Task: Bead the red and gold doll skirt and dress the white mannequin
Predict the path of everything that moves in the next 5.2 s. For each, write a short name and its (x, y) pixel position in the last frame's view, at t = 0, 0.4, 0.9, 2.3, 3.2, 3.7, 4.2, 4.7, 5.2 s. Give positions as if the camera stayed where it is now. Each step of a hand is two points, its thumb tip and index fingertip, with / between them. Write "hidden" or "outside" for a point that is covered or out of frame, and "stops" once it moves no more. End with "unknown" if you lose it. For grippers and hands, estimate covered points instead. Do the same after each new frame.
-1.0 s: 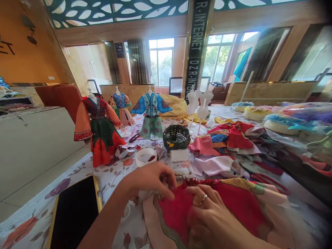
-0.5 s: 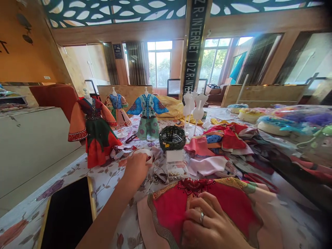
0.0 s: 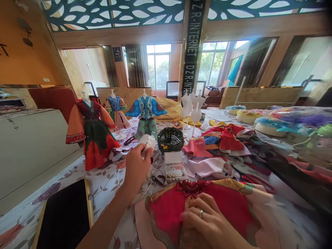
white tape roll: (147, 144) (159, 142) (176, 150) (175, 153) (175, 155) (177, 154) (175, 156) stops
left hand: (150, 149)/(150, 152) (163, 150)/(163, 153) (176, 166)/(179, 165) (180, 170)/(183, 165) (182, 174)/(184, 169) (183, 173)/(185, 169) (181, 173)/(184, 175) (181, 169)/(182, 171) (182, 169)/(183, 174)
right hand: (182, 224)/(181, 226) (189, 162)/(184, 151) (188, 155)/(187, 158) (189, 157)/(187, 157) (187, 161)/(186, 164) (187, 161)/(186, 161) (184, 161)/(186, 168) (185, 163)/(185, 166) (185, 162)/(185, 162)

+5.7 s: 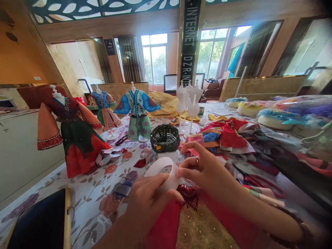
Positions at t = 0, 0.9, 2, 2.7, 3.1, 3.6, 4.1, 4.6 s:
white tape roll: (162, 174) (165, 178) (132, 157) stops
clear plastic bead box: (184, 180) (184, 180) (184, 180) (168, 170) (167, 162) (167, 162) (167, 165) (166, 166)
left hand: (183, 185)/(173, 185) (171, 186)/(163, 204) (136, 160)/(135, 162) (147, 159)/(146, 161) (170, 180)/(169, 173) (166, 176)/(165, 176) (163, 174)/(164, 173) (162, 174)/(161, 176)
right hand: (178, 171)/(181, 154) (179, 163)/(184, 160) (177, 162)/(180, 172) (173, 174)/(178, 179) (174, 169)/(175, 174) (178, 166)/(174, 169) (179, 170)/(174, 171) (180, 175)/(175, 174)

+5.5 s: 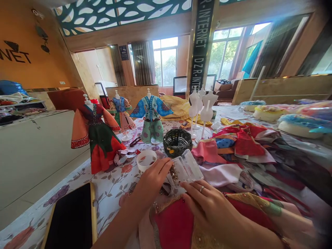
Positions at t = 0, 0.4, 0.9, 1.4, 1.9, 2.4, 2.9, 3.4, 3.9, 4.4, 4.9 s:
clear plastic bead box: (185, 171) (187, 174) (187, 177) (187, 181) (186, 178) (186, 177) (185, 177) (185, 178) (184, 175) (183, 171) (182, 169)
left hand: (167, 170)/(175, 163) (168, 171)/(176, 166) (168, 172)/(177, 167) (170, 170)/(181, 168) (168, 169)/(176, 171) (167, 169)/(177, 166) (167, 168)/(179, 169) (168, 169)/(178, 169) stops
right hand: (187, 194)/(178, 185) (184, 208)/(177, 186) (183, 211)/(178, 187) (182, 222)/(172, 190) (182, 213)/(174, 189) (182, 214)/(174, 189) (182, 216)/(174, 190) (181, 216)/(175, 190) (184, 207)/(177, 192) (191, 195)/(182, 194) (193, 188)/(187, 188)

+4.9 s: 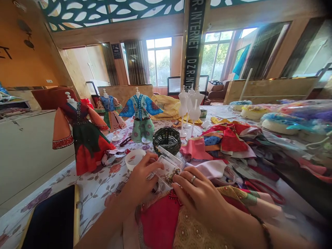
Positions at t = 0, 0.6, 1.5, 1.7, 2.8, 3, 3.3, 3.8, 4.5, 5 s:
left hand: (155, 171)/(164, 170) (154, 172)/(161, 173) (148, 194)/(148, 190) (147, 205)/(146, 200) (145, 202)/(150, 204) (145, 203)/(150, 205) (149, 202)/(150, 206) (152, 194)/(152, 198) (188, 192)/(186, 199) (237, 207)/(228, 217)
right hand: (177, 184)/(172, 186) (177, 183)/(174, 185) (180, 170)/(183, 180) (179, 172)/(181, 180) outside outside outside outside (214, 198)/(208, 216) (234, 214)/(229, 226)

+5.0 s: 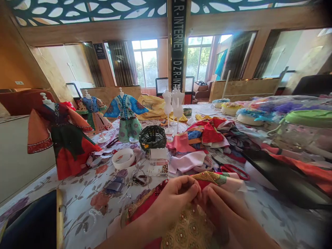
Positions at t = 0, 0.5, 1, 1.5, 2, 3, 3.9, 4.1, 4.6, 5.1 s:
left hand: (205, 184)/(200, 194) (205, 191)/(199, 199) (199, 188)/(197, 197) (197, 187)/(195, 195) (198, 187)/(195, 195) (194, 185)/(193, 194) (198, 181)/(196, 196) (197, 181)/(197, 195) (197, 183)/(198, 192) (194, 186)/(197, 202)
right hand: (205, 192)/(202, 203) (202, 192)/(197, 192) (199, 191)/(193, 189) (199, 187)/(198, 192) (199, 188)/(198, 193) (197, 191)/(193, 193) (195, 188)/(187, 186) (194, 189)/(188, 186) unknown

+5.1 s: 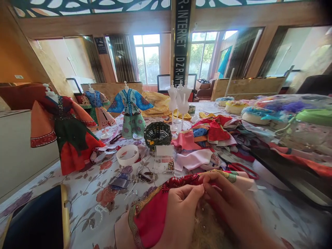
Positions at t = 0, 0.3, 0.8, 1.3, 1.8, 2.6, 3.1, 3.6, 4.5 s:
left hand: (206, 184)/(209, 200) (205, 184)/(208, 200) (204, 186)/(209, 190) (216, 191)/(214, 197) (218, 198)/(213, 205) (222, 204)/(209, 201) (220, 205)/(201, 198) (222, 207)/(196, 192) (215, 199)/(189, 196)

